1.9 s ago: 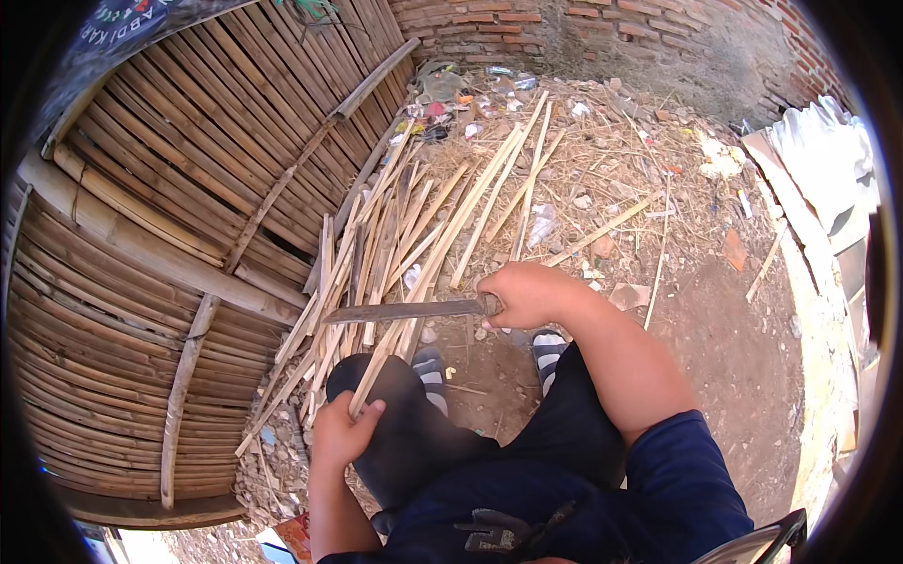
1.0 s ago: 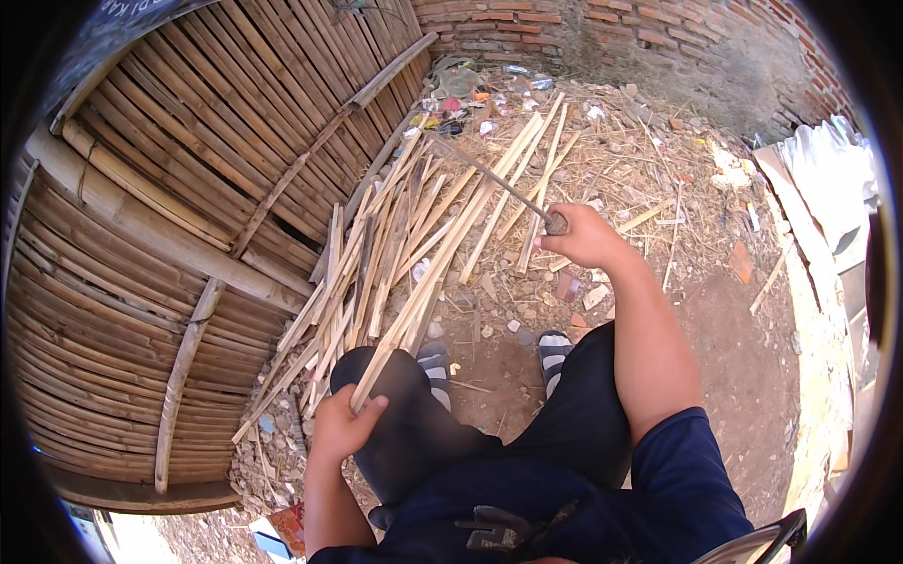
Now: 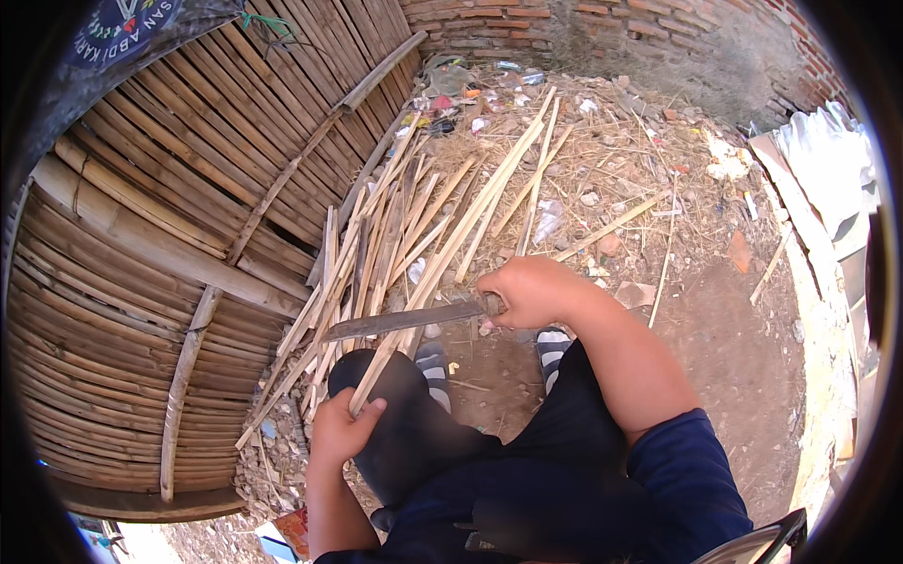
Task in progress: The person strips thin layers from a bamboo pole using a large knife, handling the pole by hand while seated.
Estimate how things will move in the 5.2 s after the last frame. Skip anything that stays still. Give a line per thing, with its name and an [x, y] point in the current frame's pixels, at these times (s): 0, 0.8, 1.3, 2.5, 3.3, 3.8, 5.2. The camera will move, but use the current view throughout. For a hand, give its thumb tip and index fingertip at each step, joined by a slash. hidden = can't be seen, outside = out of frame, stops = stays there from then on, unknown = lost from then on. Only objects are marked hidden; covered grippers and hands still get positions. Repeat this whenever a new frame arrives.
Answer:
large machete knife: [420, 317] [477, 184] [422, 308] [419, 315] [453, 215] [428, 298] [425, 254]
long pale bamboo strip: [440, 261] [434, 261] [432, 256] [437, 258] [428, 247] stops
right hand: [490, 324]/[495, 293] [515, 245]/[528, 223] [491, 318]/[494, 289] [493, 324]/[494, 297] [511, 260]/[517, 235] [500, 306]/[505, 278] [496, 280]/[499, 257]

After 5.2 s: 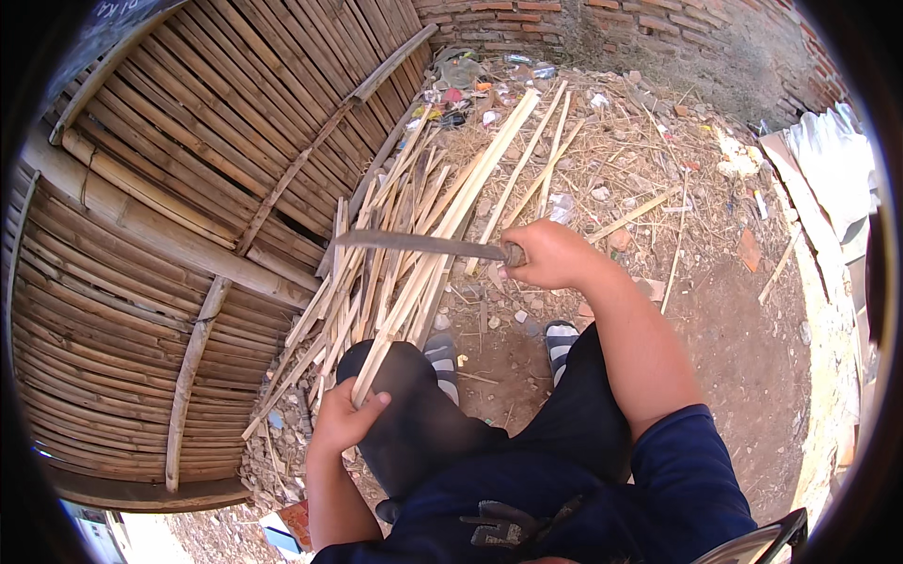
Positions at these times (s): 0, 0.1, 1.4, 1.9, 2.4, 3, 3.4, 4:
large machete knife: [435, 245] [486, 171] [508, 161] [440, 248] [427, 293] [445, 274] [550, 148] [508, 162]
right hand: [505, 273]/[509, 250] [524, 233]/[533, 216] [538, 224]/[550, 206] [512, 276]/[520, 251] [506, 301]/[511, 278] [513, 297]/[520, 270] [562, 209]/[578, 195] [538, 230]/[553, 218]

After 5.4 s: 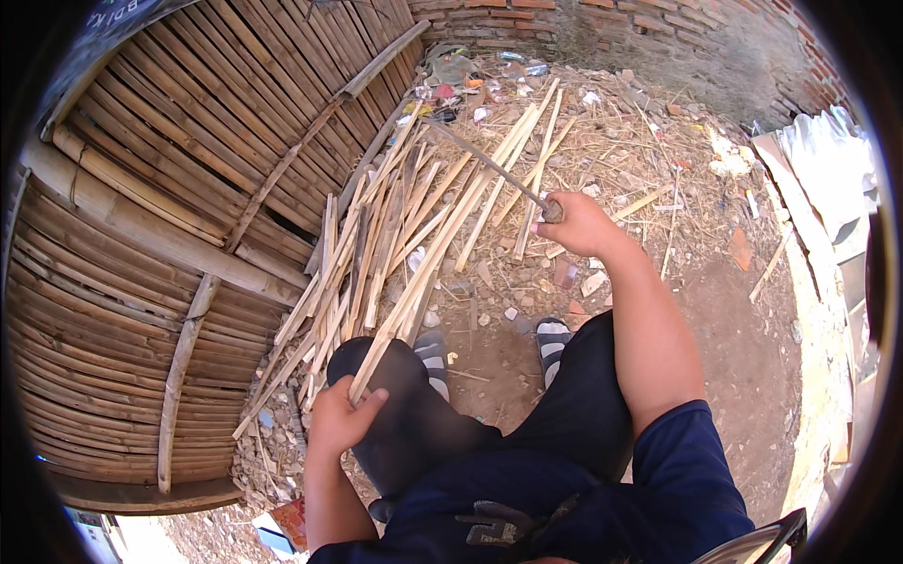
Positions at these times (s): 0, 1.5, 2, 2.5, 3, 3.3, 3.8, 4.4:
large machete knife: [501, 171] [444, 246] [527, 147] [456, 187] [445, 199] [473, 171] [543, 122] [426, 233]
long pale bamboo strip: [436, 248] [436, 248] [439, 245] [420, 231] [425, 276] [424, 295] [410, 302] [436, 242]
left hand: [382, 393]/[363, 403] [384, 395]/[364, 403] [382, 395]/[364, 403] [368, 399]/[353, 407] [355, 460]/[354, 466] [348, 473]/[346, 484] [356, 465]/[352, 476] [416, 399]/[394, 388]
right hand: [533, 230]/[546, 209] [512, 283]/[515, 258] [542, 214]/[555, 197] [513, 240]/[518, 216] [510, 235]/[519, 216] [523, 222]/[534, 208] [542, 198]/[556, 196] [494, 274]/[497, 250]

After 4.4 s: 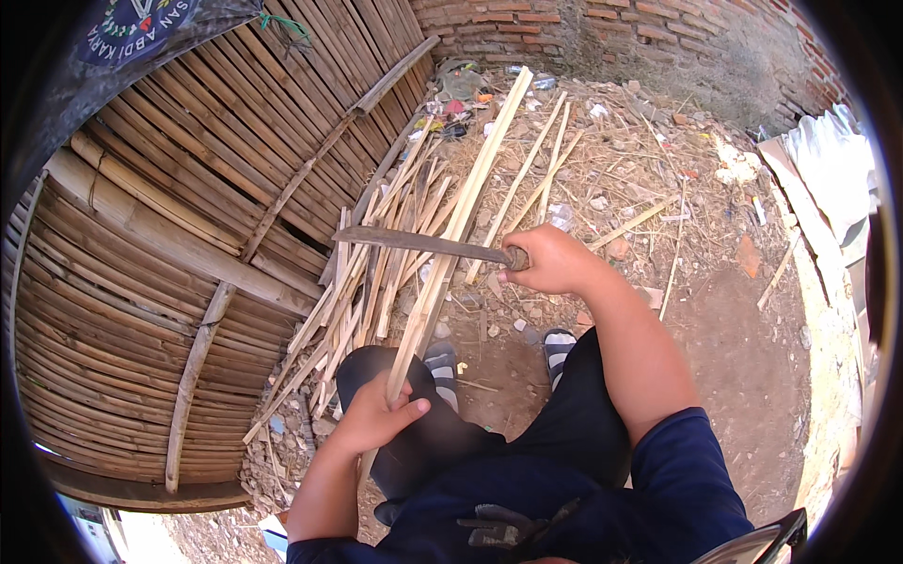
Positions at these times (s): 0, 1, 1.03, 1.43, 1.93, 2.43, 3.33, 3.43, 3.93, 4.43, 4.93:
large machete knife: [436, 245] [437, 246] [430, 260] [458, 207] [457, 222] [446, 257] [433, 279] [414, 330] [432, 288] [454, 251] [499, 189]
long pale bamboo strip: [446, 254] [436, 270] [435, 271] [430, 262] [437, 266] [437, 264] [438, 265] [434, 269] [436, 271] [440, 269] [450, 269]
left hand: [425, 404]/[404, 393] [413, 409]/[388, 401] stops
right hand: [501, 284]/[504, 261] [491, 290]/[500, 268] [485, 301]/[492, 277] [503, 266]/[515, 247] [511, 270]/[519, 250] [507, 288]/[514, 266] [500, 308]/[504, 283] [488, 332]/[488, 303] [500, 319]/[502, 290] [512, 293]/[517, 267] [536, 250]/[548, 229]

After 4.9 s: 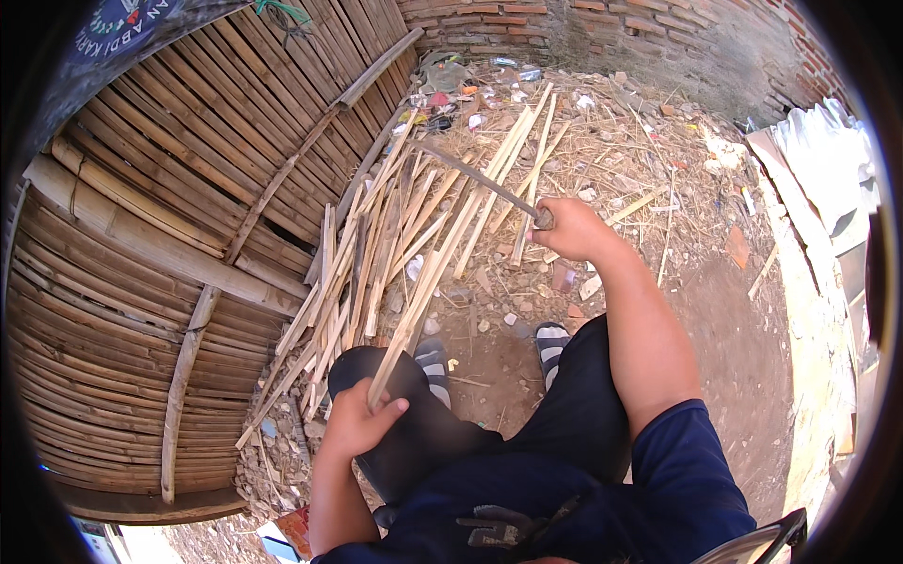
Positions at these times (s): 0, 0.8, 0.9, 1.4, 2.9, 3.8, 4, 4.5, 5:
large machete knife: [488, 182] [431, 274] [418, 316] [432, 265] [419, 281] [467, 202] [413, 329] [440, 255] [493, 175]
long pale bamboo strip: [439, 265] [431, 262] [430, 263] [433, 254] [435, 259] [425, 257] [421, 258] [426, 260] [430, 260]
right hand: [527, 244]/[538, 223] [499, 305]/[503, 277] [493, 320]/[495, 292] [500, 296]/[503, 271] [491, 299]/[495, 271] [513, 262]/[525, 240] [488, 332]/[494, 303] [502, 293]/[510, 269] [528, 242]/[541, 228]

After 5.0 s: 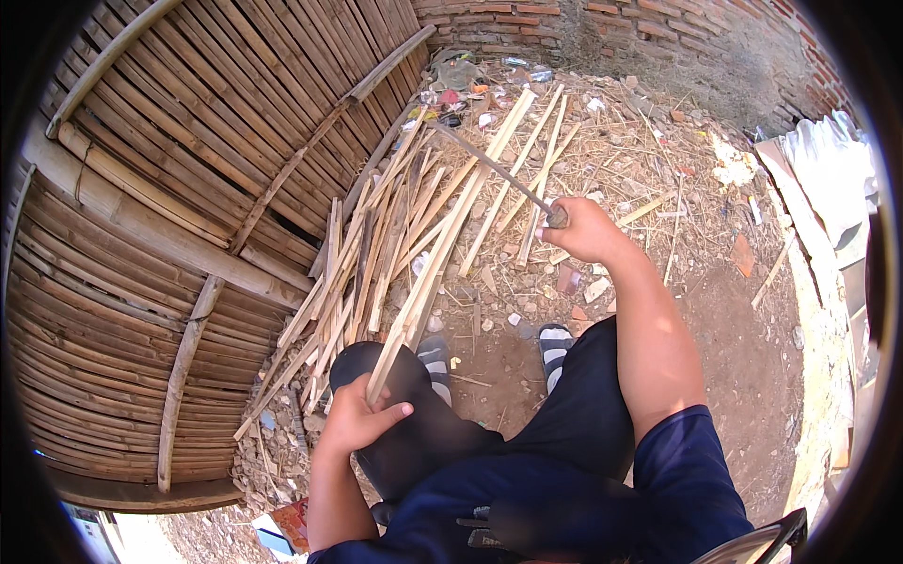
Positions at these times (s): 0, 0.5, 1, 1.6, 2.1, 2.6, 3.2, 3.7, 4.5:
large machete knife: [504, 173] [484, 172] [479, 177] [453, 198] [442, 220] [543, 133] [655, 142] [656, 154] [618, 151]
long pale bamboo strip: [437, 257] [431, 249] [434, 251] [434, 250] [434, 245] [414, 267] [503, 152] [561, 195] [561, 195]
left hand: [407, 409]/[383, 398] [404, 410]/[381, 399] [409, 409]/[383, 400] [405, 412]/[378, 403] [403, 414]/[377, 406] [366, 436]/[341, 428] [477, 154]/[430, 131] [364, 303]/[349, 296] [367, 358]/[349, 347]
right hand: [536, 242]/[549, 228] [526, 240]/[536, 224] [526, 239]/[539, 225] [519, 243]/[531, 228] [510, 265]/[516, 247] [566, 209]/[575, 203] [620, 167]/[627, 179] [623, 169]/[633, 183] [595, 168]/[605, 182]

